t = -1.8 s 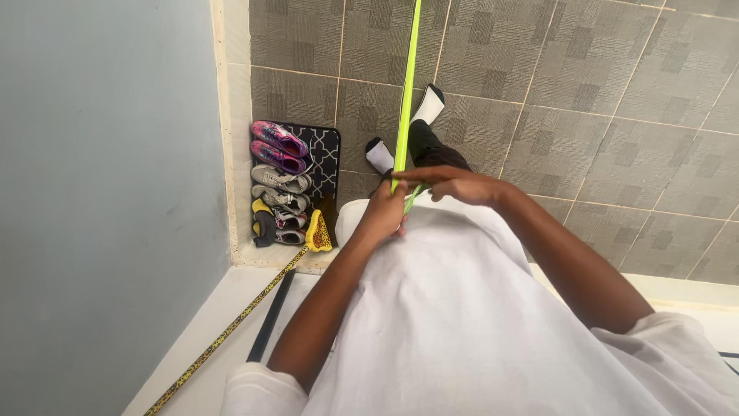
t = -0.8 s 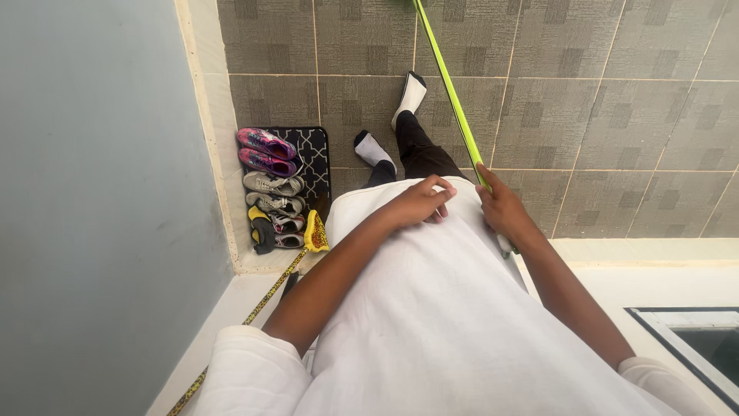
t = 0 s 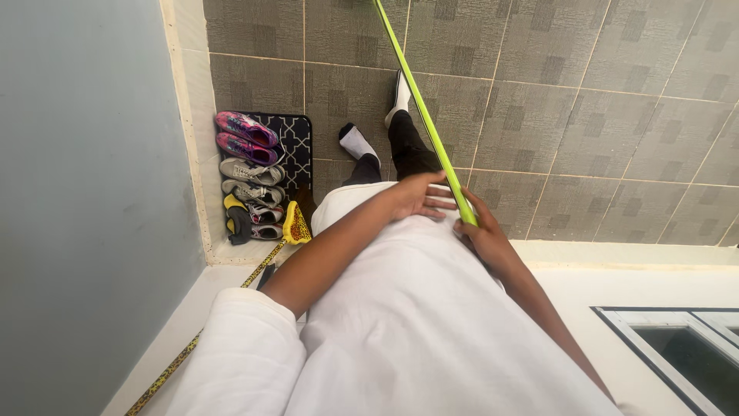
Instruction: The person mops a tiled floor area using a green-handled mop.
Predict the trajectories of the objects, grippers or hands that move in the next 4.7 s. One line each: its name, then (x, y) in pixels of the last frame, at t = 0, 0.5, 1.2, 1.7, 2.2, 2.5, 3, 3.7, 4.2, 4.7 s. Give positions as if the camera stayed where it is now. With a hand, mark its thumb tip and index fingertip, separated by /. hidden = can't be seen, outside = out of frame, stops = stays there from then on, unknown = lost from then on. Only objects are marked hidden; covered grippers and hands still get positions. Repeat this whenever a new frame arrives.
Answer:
green-handled string mop: (420, 106) (382, 32) (393, 84) (435, 98) (438, 112) (445, 47) (434, 74) (459, 118) (441, 102) (433, 194)
left hand: (443, 171)/(450, 182) (396, 70)/(390, 74) (406, 145)/(408, 154) (456, 144)/(455, 146) (450, 178)/(448, 177) (459, 110)/(447, 99) (466, 175)/(465, 177) (517, 209)/(519, 207) (470, 151)/(472, 159) (472, 257)/(462, 253)
right hand: (458, 229)/(465, 194) (400, 116)/(405, 85) (406, 204)/(420, 168) (455, 190)/(470, 165) (442, 210)/(466, 174) (451, 128)/(473, 95) (458, 188)/(466, 162) (528, 249)/(526, 210) (480, 190)/(486, 154) (488, 303)/(482, 270)

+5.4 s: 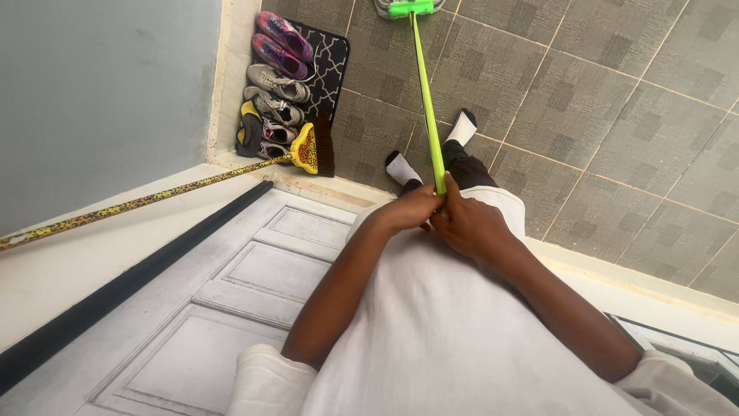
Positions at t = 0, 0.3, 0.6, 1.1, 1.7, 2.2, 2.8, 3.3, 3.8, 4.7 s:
green-handled string mop: (427, 98) (424, 59) (457, 60) (464, 72) (453, 113) (440, 64) (420, 66) (428, 114) (433, 62) (437, 36)
left hand: (447, 191)/(449, 196) (446, 136)/(449, 140) (464, 126)/(466, 134) (459, 144)/(466, 152) (464, 209)/(472, 212) (438, 137)/(447, 147) (431, 158)/(437, 164) (434, 201)/(440, 209) (434, 118)/(438, 124) (446, 112)/(455, 114)
right hand: (433, 219)/(450, 182) (428, 164)/(437, 129) (443, 146)/(462, 112) (451, 160)/(469, 134) (458, 240)/(467, 196) (431, 176)/(442, 135) (428, 183)/(435, 152) (430, 210)/(429, 192) (450, 173)/(449, 136) (448, 162)/(434, 123)

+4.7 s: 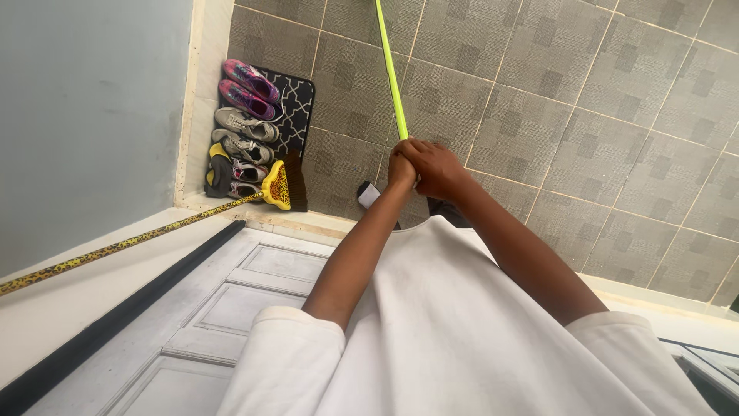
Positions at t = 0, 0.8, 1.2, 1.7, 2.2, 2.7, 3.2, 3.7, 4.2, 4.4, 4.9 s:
green-handled string mop: (391, 75) (450, 69) (469, 118) (456, 124) (507, 167) (571, 205) (520, 190) (634, 158) (585, 101) (632, 116) (576, 93)
left hand: (408, 142)/(416, 143) (485, 116)/(495, 119) (543, 147)/(546, 142) (501, 152)/(500, 141) (550, 175)/(544, 168) (632, 217)/(607, 211) (557, 197)/(541, 193) outside/(714, 173) (681, 113)/(648, 125) outside/(673, 148) (656, 107)/(614, 126)
right hand: (414, 186)/(397, 152) (506, 142)/(490, 112) (564, 164)/(537, 144) (529, 173)/(510, 154) (595, 213)/(571, 190) (678, 248)/(657, 236) (583, 215)/(571, 207) (680, 182)/(675, 176) (648, 126)/(641, 125) (713, 125)/(704, 135) (644, 116)/(630, 118)

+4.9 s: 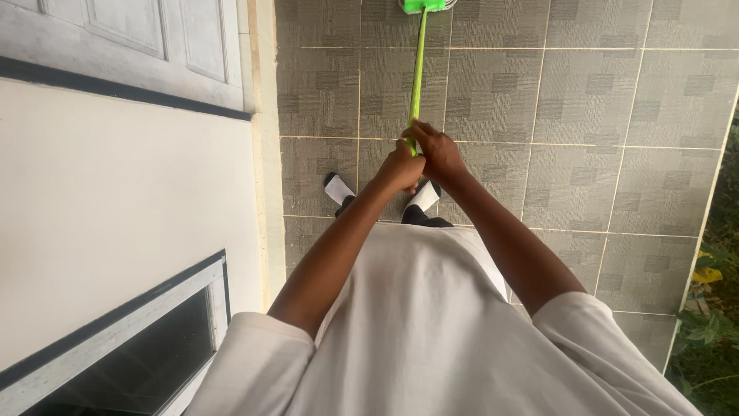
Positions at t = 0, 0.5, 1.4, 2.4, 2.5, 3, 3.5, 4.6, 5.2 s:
green-handled string mop: (418, 72) (394, 103) (388, 74) (431, 50) (413, 56) (323, 108) (296, 93) (284, 86) (354, 36)
left hand: (421, 161)/(401, 149) (380, 188)/(364, 176) (401, 168)/(383, 157) (425, 145)/(408, 130) (413, 153)/(395, 140) (364, 199)/(347, 188) (325, 190)/(316, 181) (293, 169)/(302, 166) (386, 89)/(379, 92)
right hand: (412, 156)/(407, 136) (380, 188)/(371, 170) (397, 170)/(387, 155) (414, 138)/(413, 124) (405, 148)/(400, 135) (360, 200)/(346, 186) (324, 192)/(311, 175) (307, 181)/(313, 169) (395, 78)/(402, 86)

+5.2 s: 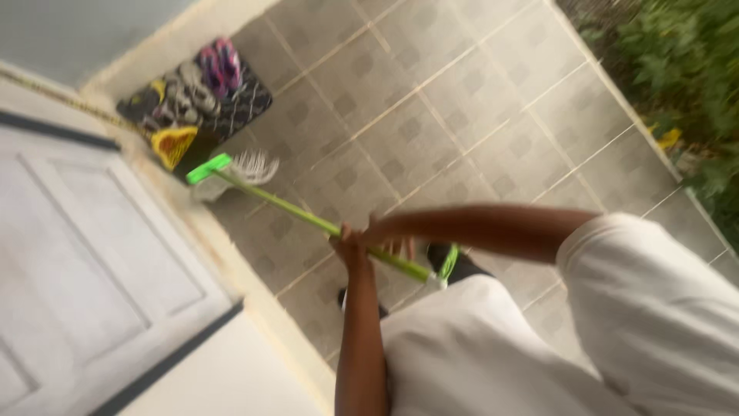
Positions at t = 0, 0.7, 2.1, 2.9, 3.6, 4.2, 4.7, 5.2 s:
green-handled string mop: (303, 214) outside hidden (510, 34) outside outside outside outside
left hand: (350, 227)/(346, 231) outside outside (443, 89)/(422, 100) outside/(485, 19) outside outside outside
right hand: (356, 225)/(363, 222) outside outside (522, 89)/(531, 106) outside outside outside outside

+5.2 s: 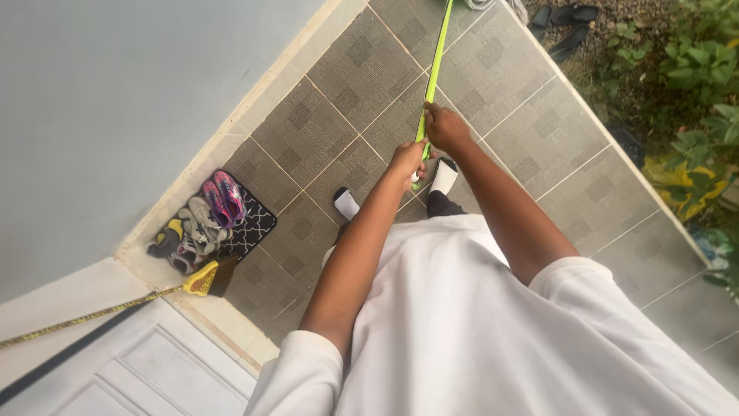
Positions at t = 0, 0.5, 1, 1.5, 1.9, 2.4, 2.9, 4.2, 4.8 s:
green-handled string mop: (433, 81) (322, 170) (356, 126) (298, 155) (336, 99) (273, 166) (350, 68) (312, 80) (276, 118)
left hand: (423, 142)/(426, 146) (292, 238)/(295, 238) (346, 175)/(354, 178) (280, 224)/(289, 224) (329, 152)/(334, 154) (243, 244)/(251, 246) (331, 135)/(335, 136) (262, 139)/(269, 147) (260, 149)/(262, 147)
right hand: (424, 119)/(424, 107) (293, 239)/(293, 210) (331, 206)/(325, 170) (258, 259)/(254, 228) (313, 181)/(310, 151) (235, 260)/(231, 249) (316, 151)/(318, 126) (247, 150)/(258, 131) (243, 168)/(247, 139)

